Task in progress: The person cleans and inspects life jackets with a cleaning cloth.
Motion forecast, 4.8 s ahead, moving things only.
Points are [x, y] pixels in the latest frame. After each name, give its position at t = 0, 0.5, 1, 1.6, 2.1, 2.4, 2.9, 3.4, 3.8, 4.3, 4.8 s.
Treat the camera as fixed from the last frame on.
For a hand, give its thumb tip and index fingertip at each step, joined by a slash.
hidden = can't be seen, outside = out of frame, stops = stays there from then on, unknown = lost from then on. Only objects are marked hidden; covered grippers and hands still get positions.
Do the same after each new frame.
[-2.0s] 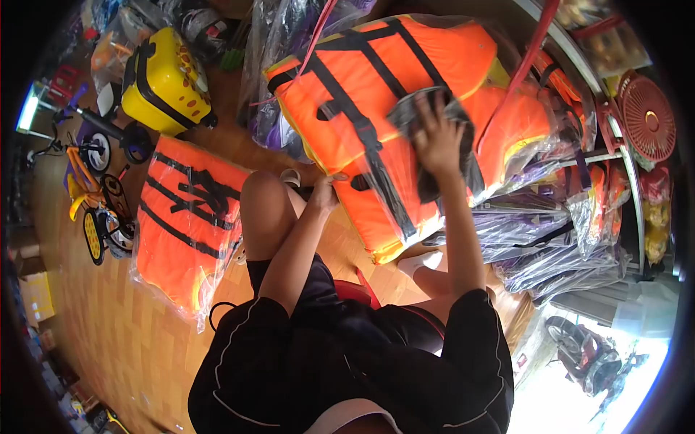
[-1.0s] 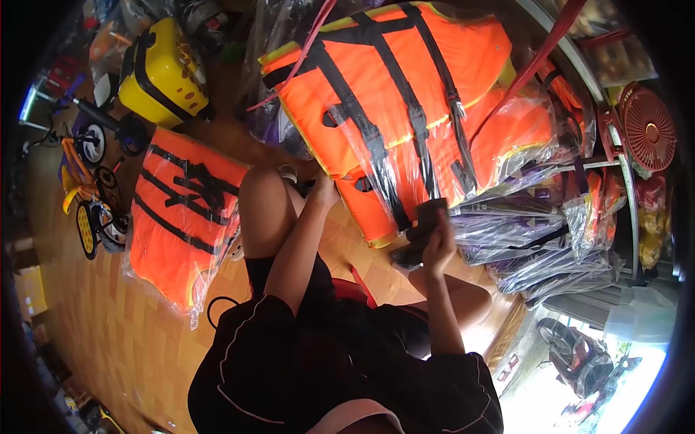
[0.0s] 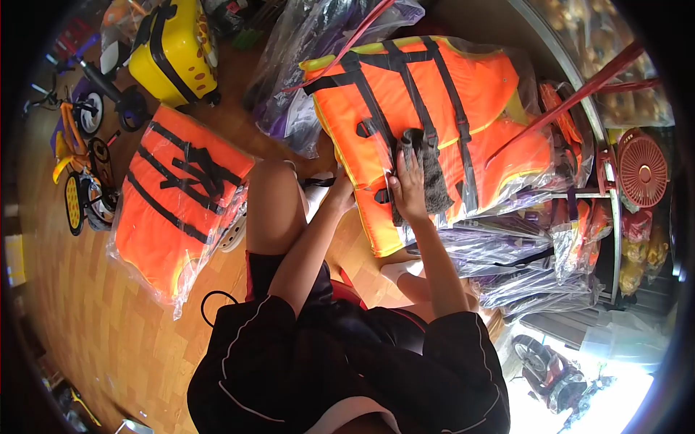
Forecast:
orange life jacket in clear plastic wrap: [421, 139] [426, 138] [426, 133] [424, 125] [425, 130] [422, 139] [417, 159] [433, 157] [440, 173] [425, 161] [421, 155]
dark gray cleaning cloth: [424, 176] [427, 233] [474, 116] [439, 134] [434, 204] [438, 237] [451, 242] [425, 266] [409, 253] [486, 281] [465, 197]
left hand: [364, 163]/[367, 153] [365, 162]/[367, 151] [358, 166]/[360, 153] [368, 173]/[360, 149] [366, 164]/[364, 150] [352, 155]/[355, 147] [322, 167]/[331, 158] [369, 235]/[369, 216] [382, 228]/[396, 218] [356, 211]/[377, 198] [378, 218]/[382, 207]
right hand: [392, 177]/[399, 153] [422, 239]/[426, 227] [499, 110]/[511, 97] [429, 126]/[438, 106] [433, 201]/[444, 185] [464, 221]/[456, 208] [459, 224]/[457, 219] [454, 251]/[446, 242] [440, 247]/[437, 239] [493, 292]/[487, 273] [453, 203]/[478, 190]

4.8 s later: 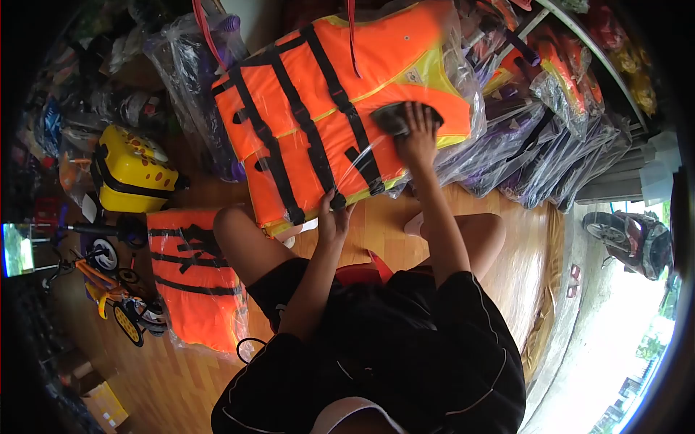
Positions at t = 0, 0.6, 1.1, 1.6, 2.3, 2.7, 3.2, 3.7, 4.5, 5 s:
orange life jacket in clear plastic wrap: [331, 114] [338, 110] [332, 113] [341, 115] [337, 118] [339, 116] [347, 115] [356, 123] [285, 196] [273, 230]
dark gray cleaning cloth: [404, 118] [374, 133] [454, 77] [359, 68] [412, 21] [411, 143] [459, 160] [442, 141] [345, 235] [297, 270]
left hand: [331, 192]/[333, 180] [333, 191]/[336, 179] [334, 190]/[338, 179] [341, 192]/[343, 187] [345, 194]/[348, 189] [340, 190]/[344, 184] [329, 193]/[336, 184] [322, 204]/[333, 197] [246, 208]/[274, 197] [254, 276]/[245, 254]
right hand: [399, 132]/[410, 103] [352, 144]/[352, 116] [455, 79]/[457, 70] [346, 71]/[339, 53] [414, 24]/[410, 9] [419, 153]/[402, 136] [492, 134]/[473, 127] [458, 98]/[456, 100] [320, 256]/[323, 235] [289, 292]/[274, 276]

